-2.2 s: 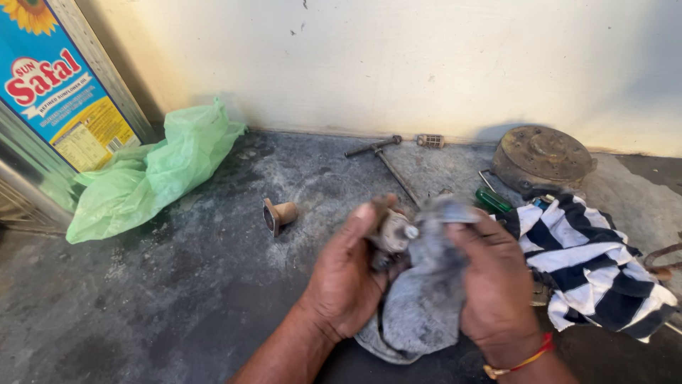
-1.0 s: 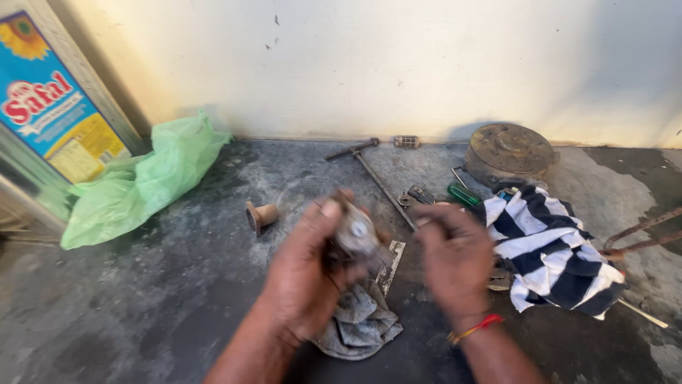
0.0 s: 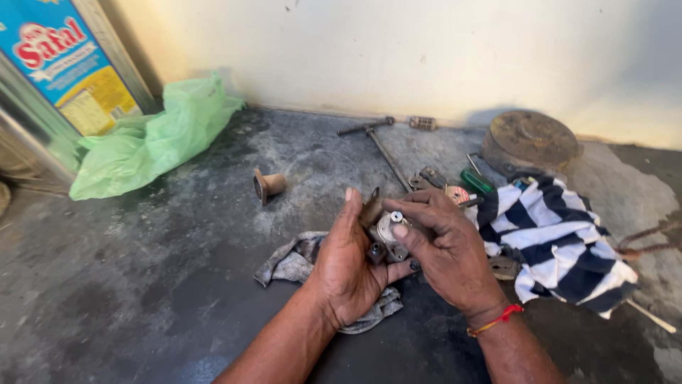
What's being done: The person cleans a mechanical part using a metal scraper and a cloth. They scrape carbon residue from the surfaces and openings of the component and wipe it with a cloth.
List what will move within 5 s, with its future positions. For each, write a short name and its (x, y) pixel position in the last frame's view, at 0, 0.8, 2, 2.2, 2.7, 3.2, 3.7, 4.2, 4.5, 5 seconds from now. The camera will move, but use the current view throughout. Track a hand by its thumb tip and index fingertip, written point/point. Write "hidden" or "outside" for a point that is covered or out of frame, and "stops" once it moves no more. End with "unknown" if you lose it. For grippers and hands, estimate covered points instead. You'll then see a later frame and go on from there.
metal gas valve with spindle: (388, 231) (368, 219) (387, 233) (380, 224) (378, 211) (362, 209) (375, 213) (334, 193) (317, 190) (321, 195)
left hand: (348, 190)/(405, 199) (332, 186)/(377, 184) (351, 186)/(400, 195) (337, 181)/(394, 189) (347, 186)/(379, 185) (319, 180)/(368, 187) (339, 187)/(372, 191) (276, 155)/(345, 165) (262, 157)/(319, 158) (263, 160)/(323, 166)
right hand: (395, 228)/(389, 205) (382, 231)/(379, 203) (398, 210)/(399, 205) (415, 202)/(400, 201) (382, 221)/(383, 202) (387, 233)/(367, 225) (395, 208)/(390, 211) (461, 182)/(446, 189) (463, 181)/(455, 186) (346, 246)/(371, 226)

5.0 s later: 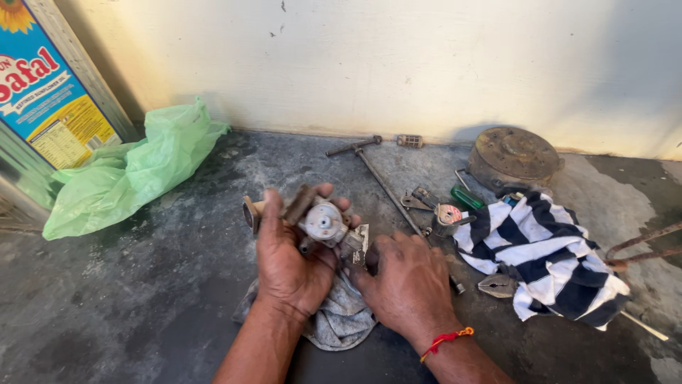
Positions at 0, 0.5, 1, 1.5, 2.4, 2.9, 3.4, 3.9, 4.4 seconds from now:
metal gas valve with spindle: (323, 223) (326, 223) (323, 222) (299, 213) (338, 228) (352, 238) (360, 255) stops
flat metal scraper blade: (362, 239) (362, 239) (347, 252) (334, 264) (401, 214) (371, 236) (424, 214) stops
left hand: (262, 191)/(323, 193) (271, 190)/(333, 191) (264, 190)/(327, 188) (231, 187)/(296, 179) (292, 185)/(347, 194) (330, 200)/(357, 205) (365, 213)/(359, 225) stops
right hand: (350, 273)/(374, 250) (358, 272)/(371, 253) (354, 283)/(362, 269) (344, 268)/(357, 258) (404, 233)/(411, 226) (386, 262)/(392, 245) (404, 224)/(422, 201) (390, 234)/(411, 211) (384, 232)/(407, 202)

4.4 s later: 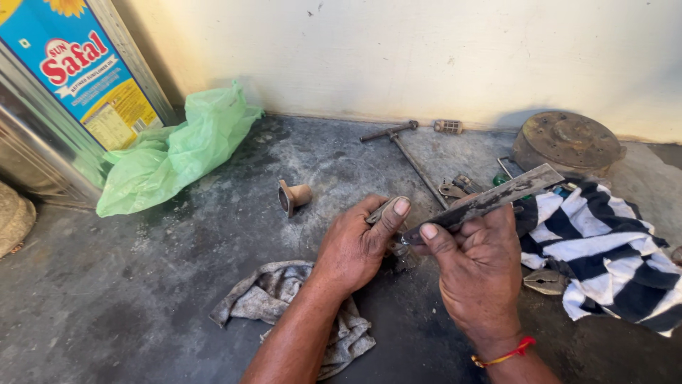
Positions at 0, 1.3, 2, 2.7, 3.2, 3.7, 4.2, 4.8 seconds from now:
flat metal scraper blade: (482, 203) (461, 208) (474, 201) (513, 196) (475, 201) (466, 201) (475, 195) (466, 193)
left hand: (405, 201)/(395, 212) (405, 200)/(392, 201) (403, 202)/(393, 220) (410, 221)/(392, 217) (408, 259)/(400, 209) (407, 256)/(392, 211) stops
right hand: (428, 222)/(455, 190) (418, 229)/(434, 209) (423, 226)/(440, 198) (464, 213)/(481, 201) (436, 220)/(445, 209) (425, 214)/(433, 205) (431, 210)/(442, 205) (426, 212)/(437, 201)

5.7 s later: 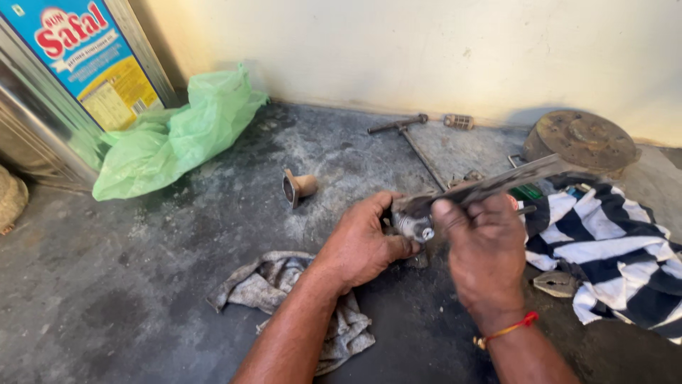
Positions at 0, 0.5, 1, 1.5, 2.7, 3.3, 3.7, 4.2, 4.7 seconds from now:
flat metal scraper blade: (480, 187) (484, 185) (483, 185) (481, 189) (482, 194) (493, 188) (525, 198) (504, 207) (501, 203)
left hand: (418, 249)/(413, 209) (420, 248)/(414, 207) (419, 250)/(415, 209) (418, 249)/(414, 211) (422, 248)/(417, 210) (418, 242)/(409, 200) (419, 240)/(401, 200) (416, 236)/(405, 187) (415, 236)/(403, 191)
right hand: (442, 206)/(452, 196) (439, 208)/(449, 194) (438, 207)/(445, 196) (437, 207)/(448, 201) (443, 206)/(455, 195) (448, 204)/(460, 196) (473, 201)/(491, 196) (452, 207)/(465, 199) (452, 203)/(463, 198)

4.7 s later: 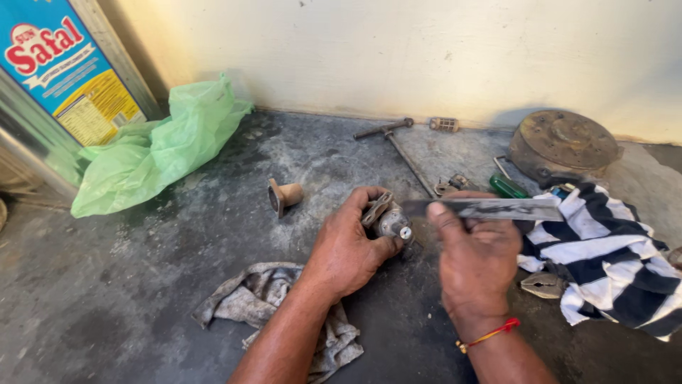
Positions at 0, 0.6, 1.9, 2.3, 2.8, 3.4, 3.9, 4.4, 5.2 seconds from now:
flat metal scraper blade: (482, 209) (472, 216) (501, 210) (498, 210) (496, 208) (482, 205) (485, 205) (490, 208) (477, 215)
left hand: (398, 245)/(385, 200) (407, 246)/(388, 201) (398, 238)/(389, 207) (377, 213)/(385, 208) (372, 205)/(384, 208) (376, 203)/(384, 223) (374, 204)/(385, 224) (377, 206)/(384, 229) (364, 210)/(376, 210)
right hand: (434, 210)/(444, 204) (429, 212)/(438, 205) (455, 203)/(467, 195) (454, 206)/(466, 198) (450, 208)/(460, 196) (438, 213)/(443, 202) (439, 212)/(446, 201) (443, 216)/(451, 205) (477, 198)/(449, 197)

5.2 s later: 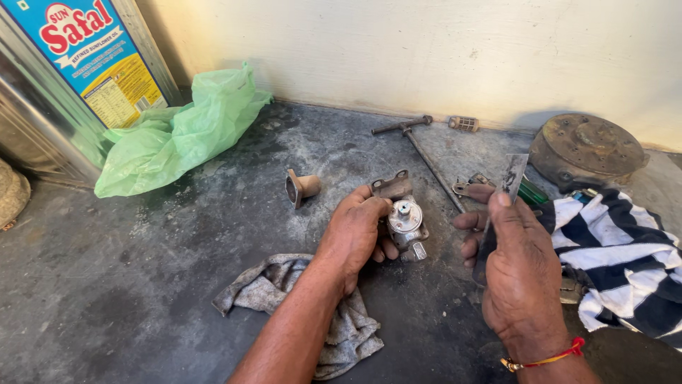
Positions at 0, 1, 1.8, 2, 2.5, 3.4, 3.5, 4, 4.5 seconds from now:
metal gas valve with spindle: (404, 218) (402, 217) (399, 215) (400, 214) (393, 206) (375, 191) (372, 192) stops
flat metal scraper blade: (501, 213) (495, 232) (482, 239) (463, 241) (616, 182) (521, 189) (522, 189) (527, 188) (522, 185)
cylindrical metal part with lever: hidden hidden (509, 206) (509, 206) (509, 206) (510, 200) (518, 198) (483, 206) (469, 205)
left hand: (383, 204)/(395, 204) (386, 188)/(399, 207) (374, 196)/(385, 183) (381, 190)/(383, 185) (368, 192)/(371, 177) (369, 194)/(354, 161) (367, 202)/(351, 162) (357, 210)/(340, 147) (456, 226)/(441, 201)
right hand: (503, 196)/(471, 194) (503, 216)/(482, 192) (491, 218)/(471, 198) (485, 219)/(477, 198) (572, 196)/(565, 201) (501, 209)/(522, 189) (527, 185)/(531, 185) (505, 186)/(483, 197) (493, 190)/(487, 191)

